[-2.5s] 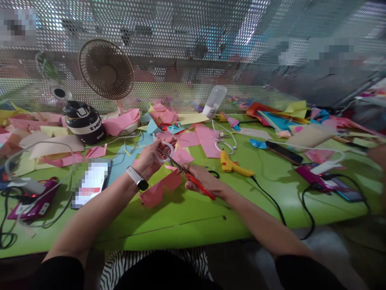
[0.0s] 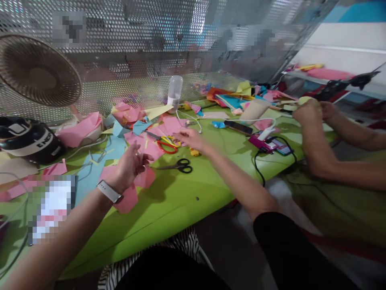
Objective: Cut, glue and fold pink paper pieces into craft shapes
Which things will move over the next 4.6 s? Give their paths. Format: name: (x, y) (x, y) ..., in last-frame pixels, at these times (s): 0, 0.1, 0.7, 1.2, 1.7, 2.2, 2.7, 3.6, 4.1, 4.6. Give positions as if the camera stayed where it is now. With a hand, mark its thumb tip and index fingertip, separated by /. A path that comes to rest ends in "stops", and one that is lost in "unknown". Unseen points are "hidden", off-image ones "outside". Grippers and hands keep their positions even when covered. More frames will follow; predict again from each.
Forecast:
yellow hot glue gun with glue stick: (195, 151) (195, 151) (197, 148) (212, 124) (138, 150) (123, 149) (123, 148) (121, 145) (120, 146) (122, 148)
thin pink paper strip: (144, 145) (158, 143) hidden hidden hidden hidden hidden hidden hidden hidden
left hand: (142, 145)/(145, 150) (156, 150)/(159, 150) (165, 162)/(164, 154) (166, 157)/(167, 153) (158, 162)/(151, 155) (137, 156)/(129, 158) (135, 159)/(129, 159) (126, 162)/(108, 141) (125, 163)/(106, 143) (126, 164)/(108, 144)
right hand: (171, 136)/(171, 138) (166, 146)/(166, 150) (207, 154)/(206, 148) (212, 144)/(212, 143) (148, 174)/(146, 170) (148, 162)/(145, 162) (133, 170)/(138, 170) (136, 164)/(140, 171) (136, 166)/(138, 173) (136, 168)/(140, 174)

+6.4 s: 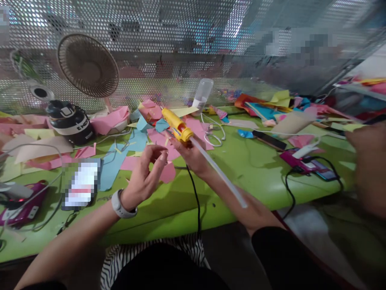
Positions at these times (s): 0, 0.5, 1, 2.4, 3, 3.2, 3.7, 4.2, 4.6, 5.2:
yellow hot glue gun with glue stick: (177, 126) (174, 133) (175, 132) (181, 138) (181, 164) (178, 173) (175, 173) (175, 178) (173, 181) (172, 182)
pink paper glasses cutout: (162, 172) (162, 172) (162, 172) (162, 172) (153, 175) (145, 182) (144, 185) (151, 180) stops
left hand: (169, 157)/(168, 150) (180, 155)/(187, 162) (177, 154)/(181, 162) (146, 161)/(147, 161) (149, 187)/(145, 184) (146, 191)/(145, 183) (143, 198)/(149, 180) (140, 183)/(143, 175) stops
right hand: (171, 141)/(172, 138) (177, 144)/(176, 132) (176, 146)/(177, 132) (174, 150)/(174, 149) (172, 179)/(173, 178) (168, 188)/(173, 188) (165, 188)/(174, 190) (168, 193)/(170, 192) (167, 196)/(171, 196) (165, 196)/(176, 198)

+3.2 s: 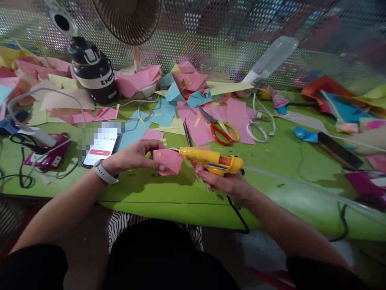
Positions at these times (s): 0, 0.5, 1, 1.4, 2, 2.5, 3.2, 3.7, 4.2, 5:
yellow hot glue gun with glue stick: (210, 160) (205, 159) (203, 164) (198, 167) (198, 167) (198, 168) (206, 166) (203, 167) stops
pink paper glasses cutout: (170, 161) (168, 164) (177, 160) (177, 159) (177, 160) (178, 160) (178, 157) stops
left hand: (167, 170)/(166, 160) (162, 177)/(171, 159) (160, 159)/(164, 151) (160, 159)/(162, 154) (161, 159)/(165, 153) stops
right hand: (195, 174)/(197, 174) (191, 173)/(198, 177) (192, 178)/(192, 176) (188, 181)/(190, 180) (186, 180)/(196, 184) (185, 181)/(196, 185) (191, 179)/(192, 172) (187, 177)/(193, 175) (186, 178)/(197, 178) (187, 178)/(205, 179)

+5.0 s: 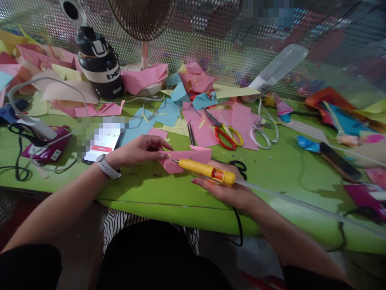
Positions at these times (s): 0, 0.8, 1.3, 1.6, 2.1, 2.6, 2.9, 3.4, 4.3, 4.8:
yellow hot glue gun with glue stick: (207, 172) (211, 168) (222, 125) (220, 126) (219, 126) (211, 119) (217, 117) (226, 122) (229, 125) (234, 127)
pink paper glasses cutout: (185, 158) (184, 154) (177, 149) stops
left hand: (167, 157)/(171, 152) (168, 156)/(172, 150) (223, 171)/(224, 180) (221, 165)/(218, 178) (215, 160)/(211, 170) (205, 149)/(201, 160) (202, 147)/(201, 154) (201, 150)/(201, 157) (198, 151)/(197, 150) (202, 152)/(200, 152)
right hand: (191, 179)/(210, 182) (193, 174)/(210, 176) (213, 135)/(225, 116) (211, 137)/(236, 105) (204, 142)/(235, 108) (203, 138)/(246, 102) (213, 140)/(209, 122) (212, 149)/(202, 139) (208, 154)/(202, 143) (210, 158)/(208, 144)

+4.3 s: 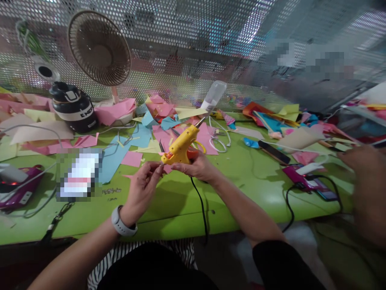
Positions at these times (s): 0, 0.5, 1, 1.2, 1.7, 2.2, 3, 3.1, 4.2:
yellow hot glue gun with glue stick: (181, 145) (184, 147) (186, 151) (184, 144) (186, 152) (180, 148) (181, 149) (181, 149) (179, 147)
left hand: (163, 168)/(164, 167) (165, 169)/(166, 169) (166, 172)/(170, 173) (164, 167)/(167, 168) (164, 170)/(166, 166) (167, 173)/(167, 167) (170, 175)/(169, 172) (169, 174)/(169, 171) (170, 168)/(170, 173)
right hand: (170, 169)/(167, 161) (173, 172)/(170, 162) (177, 176)/(175, 167) (175, 170)/(171, 160) (175, 175)/(173, 165) (173, 161)/(177, 146) (178, 155)/(178, 146) (179, 155)/(178, 144) (174, 157)/(177, 146)

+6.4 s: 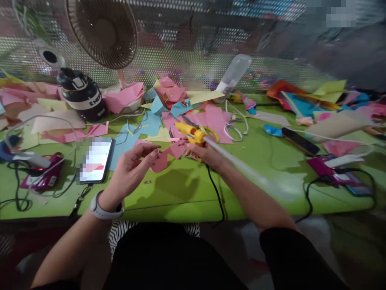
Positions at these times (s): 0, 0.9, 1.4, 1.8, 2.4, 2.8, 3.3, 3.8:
yellow hot glue gun with glue stick: (192, 134) (183, 163) stops
pink paper glasses cutout: (165, 156) (158, 154) stops
left hand: (159, 153)/(160, 149) (149, 164)/(145, 163) stops
right hand: (184, 145)/(183, 143) (173, 176)/(179, 177) (170, 176)/(174, 174) (170, 177)/(174, 175) (170, 178)/(175, 176) (171, 175)/(178, 170) (168, 175)/(183, 175) (169, 175)/(182, 176)

